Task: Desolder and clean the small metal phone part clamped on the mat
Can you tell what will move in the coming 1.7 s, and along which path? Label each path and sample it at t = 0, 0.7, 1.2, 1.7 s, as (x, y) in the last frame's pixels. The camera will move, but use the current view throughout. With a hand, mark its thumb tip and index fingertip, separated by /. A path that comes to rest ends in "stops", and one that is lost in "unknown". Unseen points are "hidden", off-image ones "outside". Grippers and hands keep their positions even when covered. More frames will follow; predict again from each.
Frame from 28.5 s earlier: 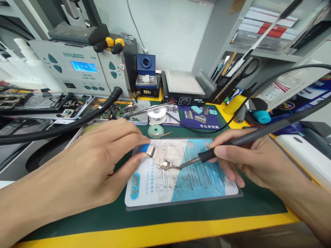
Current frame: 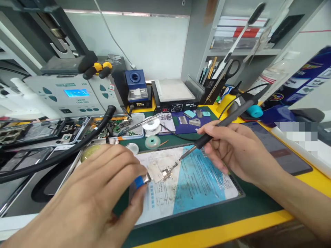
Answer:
black soldering iron: (220, 126) (224, 133) stops
blue-handled metal clamp with small phone part: (160, 180) (154, 169) stops
right hand: (201, 128)/(201, 137) (203, 138)/(204, 143) (202, 134)/(207, 145) (201, 134)/(204, 143)

